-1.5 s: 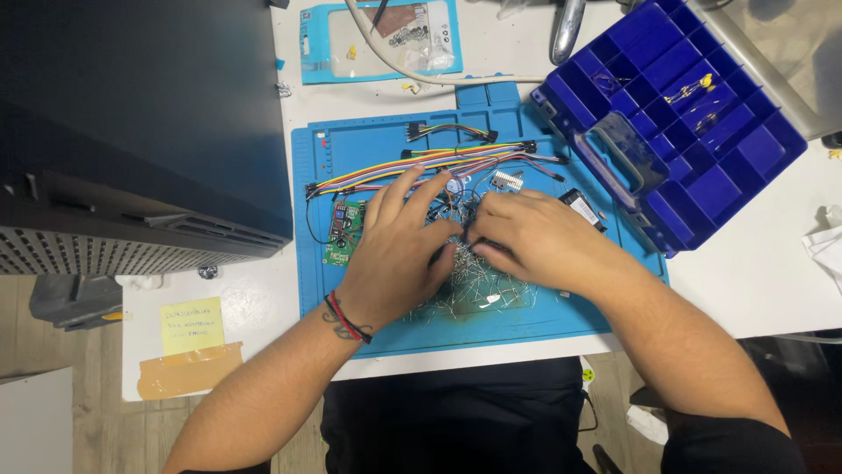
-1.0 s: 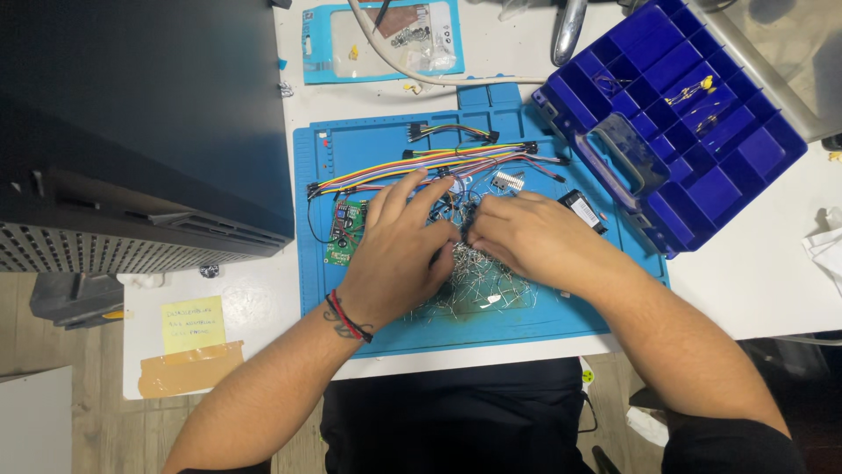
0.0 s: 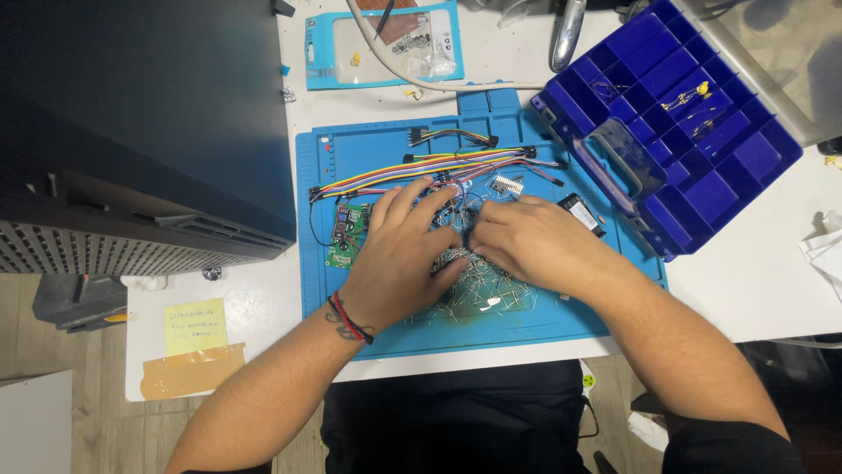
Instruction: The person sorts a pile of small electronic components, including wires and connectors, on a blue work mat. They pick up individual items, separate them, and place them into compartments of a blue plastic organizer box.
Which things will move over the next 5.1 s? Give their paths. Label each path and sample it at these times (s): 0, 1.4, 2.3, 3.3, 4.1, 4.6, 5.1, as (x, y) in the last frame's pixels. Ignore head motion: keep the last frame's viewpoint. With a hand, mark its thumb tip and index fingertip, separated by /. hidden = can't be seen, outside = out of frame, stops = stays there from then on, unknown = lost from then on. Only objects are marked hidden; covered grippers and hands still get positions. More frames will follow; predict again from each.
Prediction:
small component with thin wire leads: (468, 249) (473, 246) (486, 238) (473, 235) (469, 241) (469, 235) (474, 239)
left hand: (460, 262)/(454, 246) (468, 252)/(471, 247) (458, 243)/(461, 242) (468, 246)/(467, 230) (465, 239)/(464, 230) (462, 236)/(465, 232) (471, 248)/(470, 234)
right hand: (481, 247)/(474, 241) (477, 242)/(480, 243) (496, 237)/(498, 238) (478, 233)/(480, 235) (466, 247)/(466, 249) (476, 233)/(477, 244) (476, 234)/(483, 235)

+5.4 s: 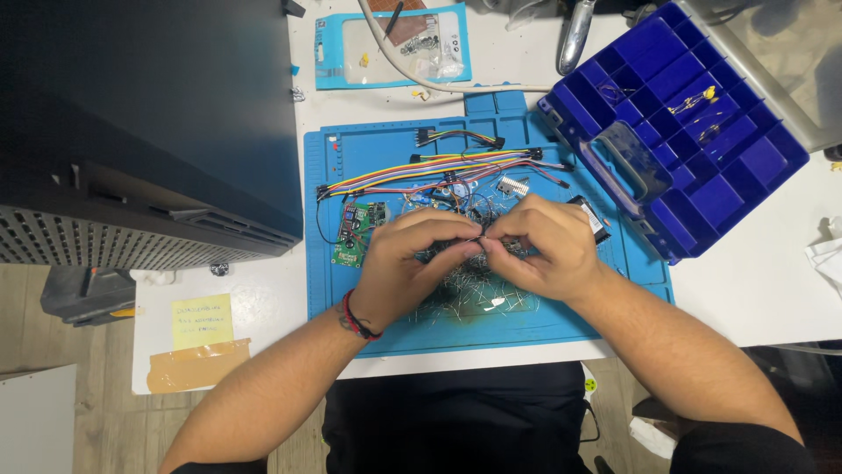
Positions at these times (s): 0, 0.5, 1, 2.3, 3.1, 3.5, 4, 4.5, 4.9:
small component with thin wire leads: hidden hidden hidden hidden hidden hidden (475, 243) (476, 242) (484, 224)
left hand: (477, 245)/(481, 233) (473, 245)/(481, 244) (473, 246)/(481, 242) (473, 242)/(472, 238) (462, 265)/(457, 260) (471, 248)/(467, 247) (467, 236)/(471, 236) (466, 232)/(470, 229) (480, 252)/(477, 227)
right hand: (481, 233)/(488, 236) (479, 244)/(486, 247) (482, 238)/(487, 241) (784, 67)/(769, 134) (542, 174)/(561, 197) (489, 236)/(498, 227) (473, 243)/(477, 240) (477, 242)/(483, 237) (485, 221)/(491, 221)

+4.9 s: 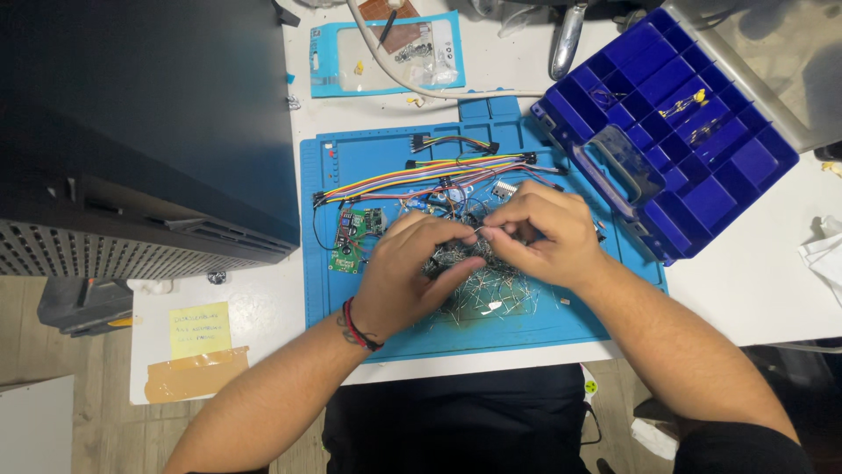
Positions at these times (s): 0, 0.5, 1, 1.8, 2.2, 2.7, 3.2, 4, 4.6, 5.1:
small component with thin wire leads: (480, 229) (477, 238) (479, 243) (477, 242) (477, 232) (478, 247) (479, 249) (479, 246) (476, 245) (526, 195)
left hand: (477, 257)/(473, 232) (474, 253)/(472, 236) (467, 246)/(472, 245) (461, 249)/(477, 246) (477, 261)/(466, 240) (469, 250)/(476, 247) (472, 254)/(471, 251) (468, 252)/(471, 246) (471, 251)/(474, 245) (462, 244)/(459, 223)
right hand: (481, 226)/(488, 226) (477, 235)/(482, 236) (478, 240)/(485, 241) (475, 242)/(481, 244) (485, 229)/(489, 231) (479, 250)/(484, 251) (483, 249)/(489, 250) (478, 246)/(485, 247) (475, 246)/(478, 245) (527, 193)/(547, 209)

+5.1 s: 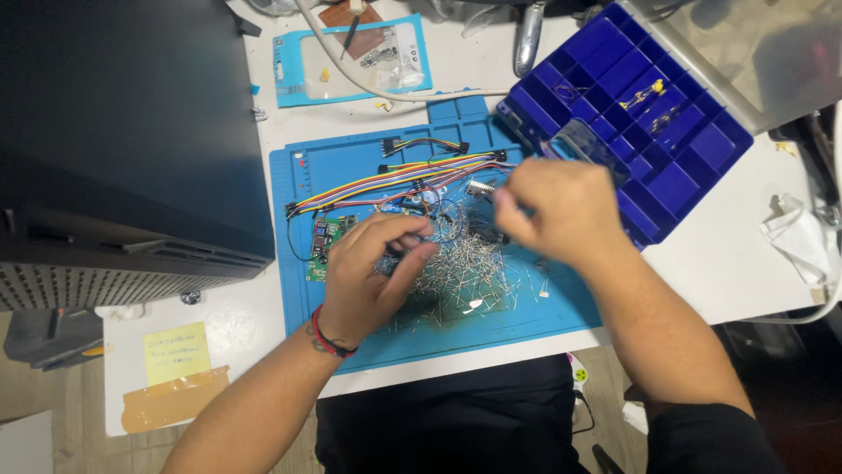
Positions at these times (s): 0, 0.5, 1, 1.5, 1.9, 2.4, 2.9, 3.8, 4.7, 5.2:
small component with thin wire leads: (497, 192) (665, 117) hidden hidden hidden hidden hidden hidden hidden hidden
left hand: (435, 245)/(431, 224) (448, 266)/(449, 257) (457, 267)/(455, 254) (452, 281)/(449, 262) (449, 267)/(441, 251) (444, 259)/(444, 250) (445, 254)/(444, 240) (446, 254)/(444, 244) (455, 259)/(446, 242) (452, 254)/(451, 238)
right hand: (497, 190)/(518, 205) (688, 98)/(688, 130) (689, 70)/(694, 136) (493, 206)/(497, 204) (482, 246)/(477, 235) (476, 239)/(475, 240) (453, 242)/(453, 246) (452, 234)/(454, 234) (447, 239)/(460, 243) (448, 239)/(468, 245)

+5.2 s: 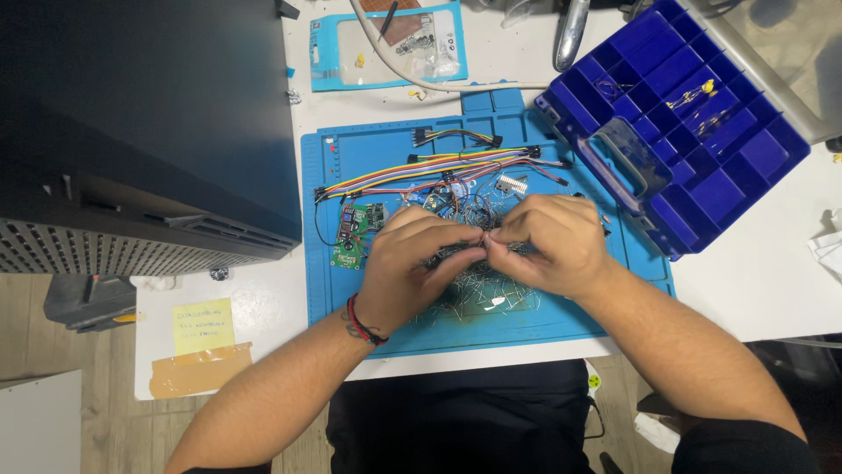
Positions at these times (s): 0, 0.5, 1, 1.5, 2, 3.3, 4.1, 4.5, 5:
right hand: (478, 234)/(498, 242) (478, 239)/(492, 247) (480, 242)/(486, 246) (477, 243)/(482, 244) (476, 248)/(481, 249) (479, 236)/(478, 240) (482, 238)/(484, 237) (485, 233)/(493, 244) (482, 232)/(486, 240)

